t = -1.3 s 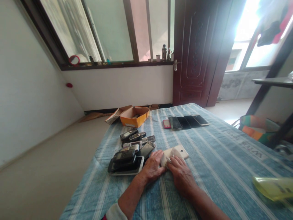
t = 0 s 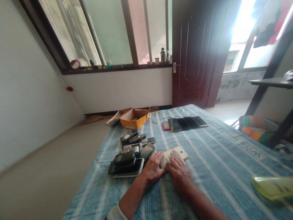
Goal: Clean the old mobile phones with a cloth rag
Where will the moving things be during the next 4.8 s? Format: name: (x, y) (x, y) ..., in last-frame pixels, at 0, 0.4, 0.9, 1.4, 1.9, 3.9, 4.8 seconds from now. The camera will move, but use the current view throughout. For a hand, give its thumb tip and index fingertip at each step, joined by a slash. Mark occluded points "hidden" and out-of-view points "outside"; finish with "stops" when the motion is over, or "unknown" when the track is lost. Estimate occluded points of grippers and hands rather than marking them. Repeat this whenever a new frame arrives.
white smartphone: (174, 156) (174, 156) (174, 155) (174, 152) (174, 147) (170, 147) (170, 147)
white cloth rag: (171, 157) (167, 157) (163, 152) (161, 149) (161, 148) (173, 146) (173, 145)
left hand: (165, 170)/(165, 155) (163, 170)/(167, 154) (158, 171)/(162, 152) (158, 171)/(159, 150) (158, 173)/(161, 152) unknown
right hand: (172, 170)/(165, 166) (166, 169)/(160, 166) (159, 166)/(153, 161) (156, 162)/(153, 160) (158, 163)/(156, 161) (170, 154)/(167, 155) (171, 153)/(166, 153)

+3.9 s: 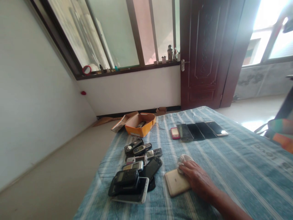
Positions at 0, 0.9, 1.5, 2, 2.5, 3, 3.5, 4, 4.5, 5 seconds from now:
white smartphone: (182, 179) (182, 179) (182, 179) (177, 179) (184, 177) (181, 179) (185, 177) (187, 175) (180, 180) (182, 179)
white cloth rag: (184, 161) (185, 161) (169, 166) (186, 165) (182, 171) (192, 166) (178, 169) (172, 164) (184, 162) (194, 162)
right hand: (182, 173)/(177, 173) (182, 172)/(177, 171) (167, 184)/(164, 186) (186, 184)/(176, 175) (184, 196)/(172, 185) (190, 184)/(183, 175) (176, 192)/(166, 181) (170, 180)/(161, 178) (180, 174)/(176, 173) (189, 172)/(184, 167)

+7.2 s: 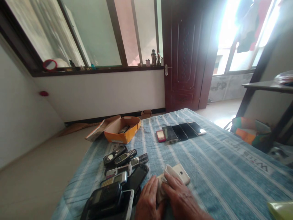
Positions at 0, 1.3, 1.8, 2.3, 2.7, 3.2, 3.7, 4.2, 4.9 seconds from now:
white smartphone: (173, 180) (173, 187) stops
white cloth rag: (167, 177) (174, 193) (176, 191) (171, 202) (170, 208) (166, 198) (165, 201) (165, 193) (169, 205)
left hand: (163, 198)/(159, 179) (165, 192)/(165, 188) (176, 209)/(166, 182) (164, 196)/(167, 191) (164, 196)/(161, 197) (161, 191)/(163, 188) (166, 193)/(161, 193) (164, 200)/(165, 189) (168, 198)/(170, 199)
right hand: (169, 194)/(161, 189) (176, 186)/(173, 177) (176, 183)/(175, 168) (174, 195)/(170, 188) (175, 198)/(169, 206) (177, 203)/(164, 200) (168, 217)/(160, 200) (174, 200)/(163, 199) (175, 207)/(164, 200)

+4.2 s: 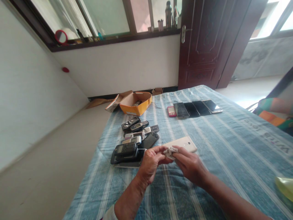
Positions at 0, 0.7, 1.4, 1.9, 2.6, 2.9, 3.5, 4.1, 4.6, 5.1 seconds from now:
white cloth rag: (170, 153) (173, 161) (173, 158) (184, 149) (169, 154) (166, 151) hidden hidden hidden hidden
left hand: (169, 156)/(170, 150) (173, 156)/(174, 157) (173, 157)/(173, 158) (168, 157)/(167, 144) (168, 162)/(166, 142) (167, 161)/(164, 140) (170, 157)/(164, 138) (171, 159)/(165, 137) (171, 160)/(168, 141) (172, 160)/(169, 142)
right hand: (177, 158)/(168, 156) (177, 162)/(169, 157) (174, 162)/(172, 164) (186, 149)/(183, 152) (172, 162)/(168, 164) (167, 156)/(163, 158) (165, 147)/(162, 147) (179, 142)/(178, 144) (185, 140)/(183, 141) (188, 143)/(186, 144)

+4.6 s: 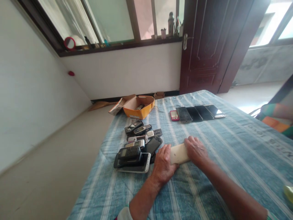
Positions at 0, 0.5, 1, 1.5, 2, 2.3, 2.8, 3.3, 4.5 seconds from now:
white cloth rag: hidden hidden hidden (194, 151) (179, 158) (192, 152) (172, 157) (185, 156) (183, 156)
left hand: (175, 165)/(172, 145) (176, 165)/(173, 146) (176, 164)/(174, 146) (177, 165)/(174, 147) (174, 161)/(174, 150) (177, 165)/(175, 149) (174, 166)/(175, 150) (177, 170)/(176, 151) (176, 172)/(175, 151)
right hand: (188, 144)/(186, 146) (192, 147)/(189, 148) (195, 151)/(192, 152) (198, 156)/(195, 158) (180, 164)/(180, 167) (192, 157)/(193, 163) (173, 166)/(175, 167) (184, 162)/(187, 167) (184, 165)/(185, 168)

